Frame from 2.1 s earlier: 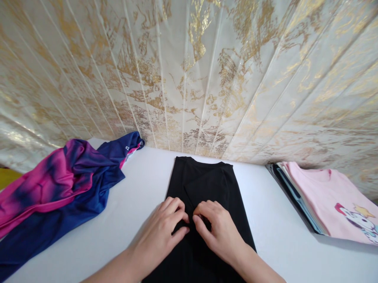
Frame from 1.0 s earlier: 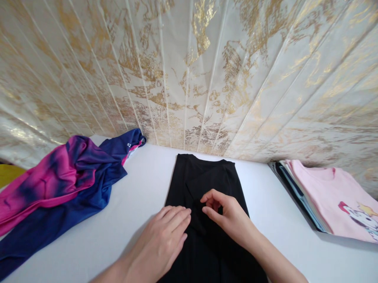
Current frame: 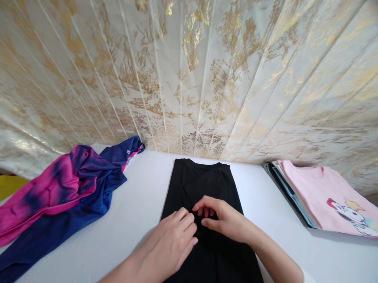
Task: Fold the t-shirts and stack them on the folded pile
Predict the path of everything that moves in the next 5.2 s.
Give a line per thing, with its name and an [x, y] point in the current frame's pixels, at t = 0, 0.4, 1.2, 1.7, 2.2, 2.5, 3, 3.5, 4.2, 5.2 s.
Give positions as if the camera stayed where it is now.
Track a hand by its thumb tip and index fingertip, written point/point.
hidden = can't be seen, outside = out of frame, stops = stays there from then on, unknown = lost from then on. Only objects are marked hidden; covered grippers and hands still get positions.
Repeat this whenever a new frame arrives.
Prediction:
left hand: [195, 238]/[196, 235] [209, 214]/[213, 214] [213, 268]/[226, 232] [213, 269]/[226, 228] [214, 272]/[226, 229] [215, 272]/[227, 229] [218, 273]/[226, 229] [220, 273]/[226, 229] [201, 236]/[208, 206] [183, 244]/[195, 230]
right hand: [206, 219]/[197, 211] [226, 198]/[224, 195] [231, 207]/[226, 209] [230, 177]/[225, 172] [229, 167]/[225, 164] [226, 166]/[225, 166] [220, 165]/[215, 164] [211, 171]/[206, 163] [211, 190]/[205, 173] [193, 242]/[188, 208]

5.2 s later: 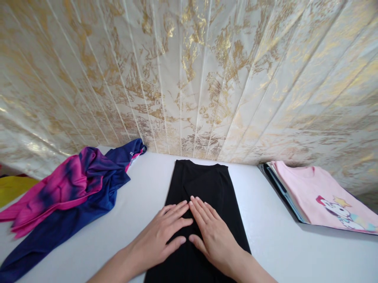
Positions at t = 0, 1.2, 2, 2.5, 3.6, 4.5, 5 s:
black t-shirt: [201, 220] [201, 220] [201, 220] [202, 212] stops
left hand: [183, 236]/[193, 223] [220, 258]/[225, 218] [223, 266]/[225, 223] [223, 264]/[226, 223] [221, 257]/[220, 211] [191, 183]/[194, 177] [198, 197]/[202, 184]
right hand: [192, 234]/[188, 204] [218, 202]/[213, 185] [214, 183]/[218, 171] [226, 168]/[223, 166] [221, 177]/[220, 167] [211, 181]/[220, 170] [201, 187]/[205, 173]

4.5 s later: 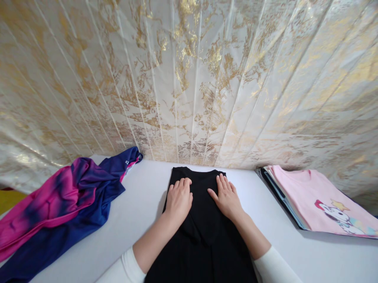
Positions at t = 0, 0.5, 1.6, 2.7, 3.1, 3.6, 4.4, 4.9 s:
black t-shirt: [200, 223] [200, 223] [200, 223] [206, 244] [201, 200] stops
left hand: [188, 192]/[191, 186] [196, 207]/[199, 192] outside/[192, 260] [167, 268]/[185, 278] [185, 167]/[184, 166] [174, 169]/[175, 160] [214, 213]/[211, 196] [220, 220]/[223, 203]
right hand: [209, 189]/[217, 177] [198, 196]/[202, 181] [221, 271]/[203, 247] unknown

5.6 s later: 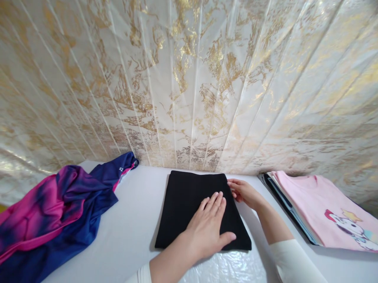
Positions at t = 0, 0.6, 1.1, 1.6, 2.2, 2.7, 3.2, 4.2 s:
black t-shirt: [201, 210] [201, 211] [201, 211] [201, 211] [201, 233] [201, 238] [200, 239] [204, 240]
left hand: [237, 237]/[226, 201] [236, 235]/[224, 201] [215, 223]/[209, 199] [216, 278]/[214, 236] outside/[205, 236] outside/[205, 236] [207, 278]/[200, 231] [196, 245]/[197, 217]
right hand: [225, 184]/[226, 186] [228, 180]/[231, 184] [210, 192]/[209, 181] [214, 220]/[214, 201] [170, 183]/[176, 190] [170, 183]/[171, 187] [176, 184]/[176, 183] [211, 229]/[208, 205]

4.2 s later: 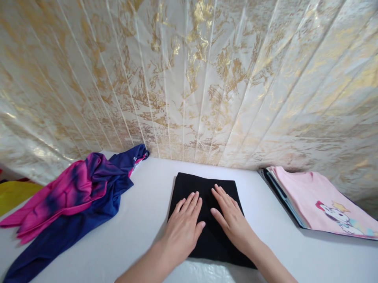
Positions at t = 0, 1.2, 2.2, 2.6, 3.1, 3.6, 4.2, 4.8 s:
black t-shirt: [208, 216] [208, 216] [207, 208] stops
left hand: [201, 220]/[202, 199] [211, 232]/[214, 210] [252, 267]/[247, 231] [246, 254]/[247, 236] [246, 253]/[247, 238] [263, 265]/[248, 223] [262, 269]/[251, 227] [240, 233]/[237, 212]
right hand: [213, 209]/[212, 191] [213, 221]/[212, 200] [233, 180]/[233, 173] [230, 175]/[228, 171] [231, 178]/[228, 173] [232, 175]/[230, 172] [236, 176]/[234, 172] [225, 179]/[219, 174]

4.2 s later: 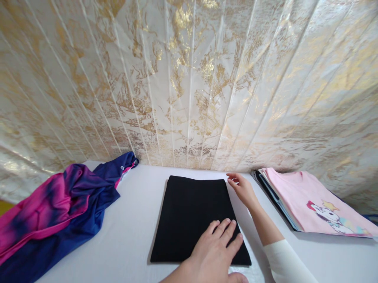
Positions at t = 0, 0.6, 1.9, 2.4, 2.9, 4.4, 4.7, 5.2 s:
left hand: outside/[244, 236] [232, 244]/[229, 220] [196, 207]/[193, 190] [184, 198]/[181, 184] [189, 202]/[188, 187] [196, 247]/[194, 216] outside/[227, 240] [242, 248]/[238, 239]
right hand: [228, 180]/[226, 176] [217, 185]/[210, 179] [200, 203]/[202, 188] [200, 205]/[207, 189] [210, 199]/[215, 186] [197, 236]/[192, 212] [224, 192]/[227, 181] [225, 183]/[222, 184]

